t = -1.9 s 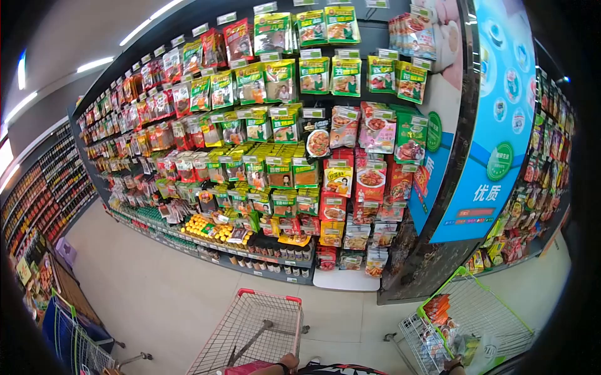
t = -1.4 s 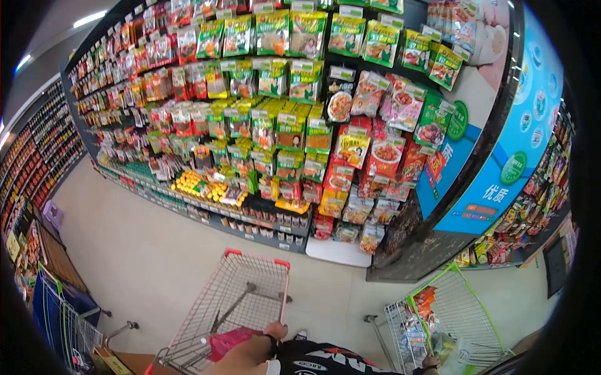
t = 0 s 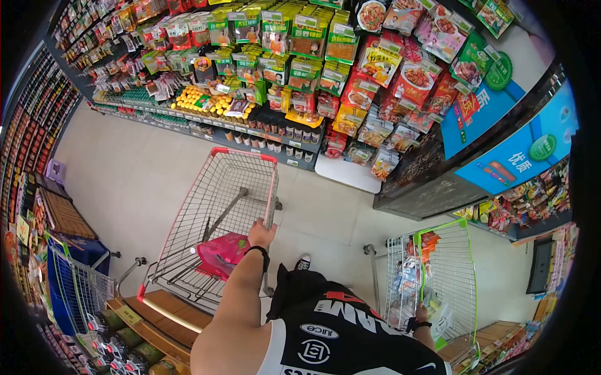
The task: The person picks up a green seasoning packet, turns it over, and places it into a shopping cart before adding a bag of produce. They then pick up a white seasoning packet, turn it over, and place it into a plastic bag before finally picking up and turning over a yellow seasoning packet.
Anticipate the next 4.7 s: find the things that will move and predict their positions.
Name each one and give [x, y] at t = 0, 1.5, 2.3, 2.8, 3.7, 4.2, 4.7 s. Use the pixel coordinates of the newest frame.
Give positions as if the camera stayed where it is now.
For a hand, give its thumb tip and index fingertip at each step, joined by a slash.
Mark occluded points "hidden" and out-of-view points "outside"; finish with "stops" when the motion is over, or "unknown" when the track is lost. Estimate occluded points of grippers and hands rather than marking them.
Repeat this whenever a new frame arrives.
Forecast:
shopping cart with red trim: [222, 225] [228, 235] [245, 249] [265, 275] [411, 302] hidden hidden
shopping cart with green trim: [437, 286] [437, 286] [446, 280] [452, 275] [468, 303] [468, 300] [472, 288]
left hand: [274, 226]/[262, 222] [289, 245]/[277, 223] [287, 252]/[276, 235] [295, 260]/[283, 248] [366, 262]/[363, 242] [453, 248]/[461, 235] [458, 258]/[455, 256]
right hand: [421, 300]/[416, 307] [426, 292]/[418, 304] [436, 276]/[435, 280] [438, 270]/[439, 272] [446, 303]/[441, 307] [446, 311]/[442, 314] [450, 313]/[447, 319]

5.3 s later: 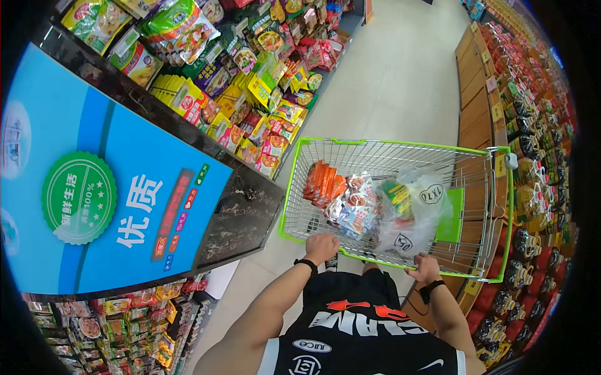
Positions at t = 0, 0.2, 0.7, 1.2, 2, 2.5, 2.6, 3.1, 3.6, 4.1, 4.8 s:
shopping cart with green trim: [394, 206] [405, 194] [436, 164] [446, 147] [452, 140] [449, 139] [449, 138] [450, 139] [453, 142] [452, 140] [452, 148]
left hand: [338, 241]/[331, 244] [353, 228]/[344, 232] [395, 203]/[381, 206] [410, 192]/[399, 197] [417, 189]/[405, 196] [419, 192]/[405, 199] [414, 192]/[402, 200] [411, 195]/[401, 198] [411, 194]/[402, 201] [411, 194]/[401, 201] [406, 197]/[396, 202]
right hand: [406, 270]/[418, 265] [418, 256]/[429, 252] [450, 207]/[457, 211] [469, 183]/[471, 183] [468, 184]/[471, 183] [466, 184]/[469, 186] [466, 184]/[469, 185] [467, 184]/[470, 185] [468, 184]/[471, 185] [468, 182]/[472, 184] [462, 188]/[464, 194]

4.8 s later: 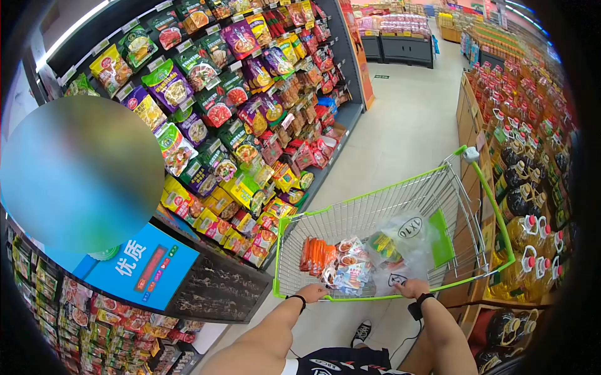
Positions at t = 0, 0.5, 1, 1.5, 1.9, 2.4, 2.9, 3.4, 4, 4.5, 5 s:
shopping cart with green trim: [390, 242] [355, 291] [302, 338] [284, 352] [276, 371] [309, 349] [320, 347] [324, 337] [331, 329] stops
large clear plastic bag marked 1X10: [397, 240] [397, 240] [397, 240] [397, 240] [397, 240] [397, 240] [397, 240] [397, 240] [364, 307] [365, 310] [356, 311]
left hand: [329, 292]/[324, 295] [297, 303]/[293, 300] outside outside outside outside outside outside outside outside outside
right hand: [394, 285]/[407, 289] [355, 334]/[361, 327] [336, 359]/[340, 356] [329, 371]/[330, 368] outside outside outside/[327, 373] [322, 372]/[327, 374] [380, 329]/[385, 324] [363, 360]/[375, 360] [357, 333]/[368, 328]

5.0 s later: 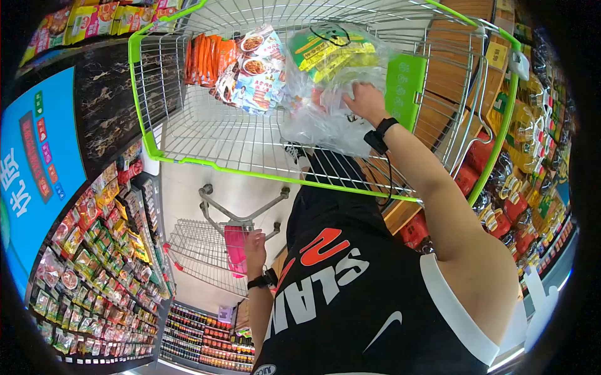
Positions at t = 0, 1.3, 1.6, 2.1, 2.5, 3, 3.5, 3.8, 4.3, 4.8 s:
large clear plastic bag marked 1X10: [336, 64] [203, 270] [223, 319] [212, 302] [213, 286] [223, 291] [221, 283] [210, 274] [206, 273] [214, 270]
bunch of green and yellow seasoning packets: [332, 53] [216, 208] [236, 283] [220, 280] [223, 267] [235, 268] [230, 263] [223, 253] [238, 252] [246, 244]
left hand: [263, 236]/[260, 231] [202, 288]/[194, 286] [204, 343]/[187, 346] [192, 325]/[198, 318] [199, 308]/[206, 301] [205, 310]/[213, 306] [196, 305]/[204, 304] [202, 308]/[199, 316] [215, 290]/[199, 289] [209, 288]/[205, 285]
right hand: [342, 99]/[354, 93] [202, 324]/[171, 327] [202, 342]/[190, 340] [195, 317]/[189, 319] [190, 302]/[206, 298] [195, 306]/[208, 303] [217, 287]/[218, 281] [212, 286]/[221, 282] [208, 289]/[222, 287] [213, 280]/[225, 279]

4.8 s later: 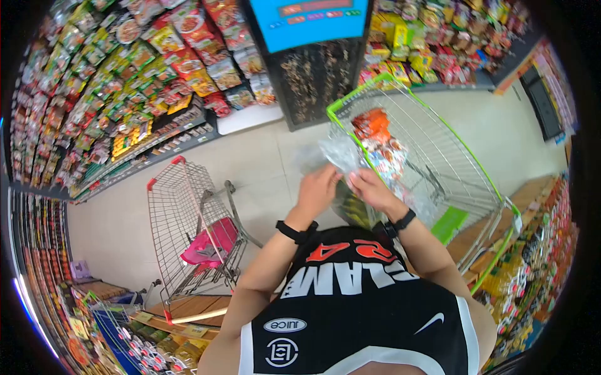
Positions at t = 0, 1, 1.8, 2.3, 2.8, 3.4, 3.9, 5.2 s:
large clear plastic bag marked 1X10: [340, 178] [322, 192] [329, 185] [324, 180] [323, 173] [322, 168] [319, 174] [329, 171]
bunch of green and yellow seasoning packets: [350, 202] [329, 203] [339, 201] [334, 185] [335, 190] [324, 181] [322, 184] [336, 182]
left hand: [340, 175]/[337, 171] [298, 186]/[293, 182] [314, 179]/[298, 171] [288, 167]/[279, 164] [291, 171]/[291, 158] [301, 163]/[305, 154] [290, 159]/[297, 157] [285, 162]/[280, 158]
right hand: [350, 175]/[351, 188] [335, 198]/[344, 198] [339, 184]/[343, 185] [350, 210]/[354, 207] [353, 178]/[352, 176] [340, 204]/[341, 191] [323, 207]/[330, 202] [361, 211]/[378, 206]

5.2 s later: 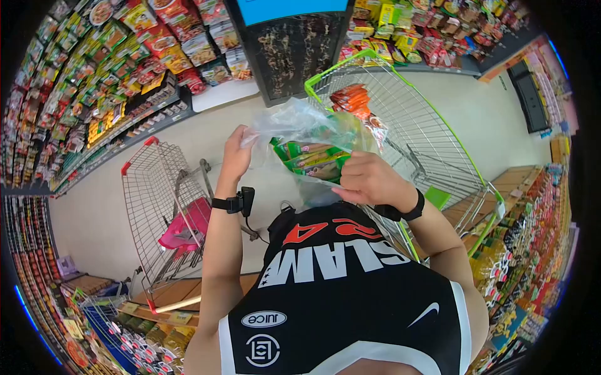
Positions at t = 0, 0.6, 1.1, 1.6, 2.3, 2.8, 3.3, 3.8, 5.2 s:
large clear plastic bag marked 1X10: [305, 148] [384, 130] [373, 145] [333, 157] [322, 170] [324, 166] [394, 132] [470, 156] [475, 146]
bunch of green and yellow seasoning packets: [313, 159] [393, 140] [385, 155] [337, 160] [324, 172] [326, 168] [393, 135] [457, 157] [426, 156]
left hand: [257, 138]/[252, 134] [373, 163]/[393, 133] [352, 158]/[353, 139] [300, 164]/[299, 155] [286, 156]/[297, 154] [276, 159]/[299, 154] [351, 126]/[368, 128] [434, 131]/[443, 143] [415, 153]/[410, 158]
right hand: [339, 192]/[358, 187] [368, 195]/[383, 191] [362, 197]/[367, 195] [272, 207]/[273, 204] [373, 166]/[378, 142] [382, 152]/[375, 147] [449, 133]/[446, 143] [512, 144]/[504, 149] [494, 149]/[492, 151]

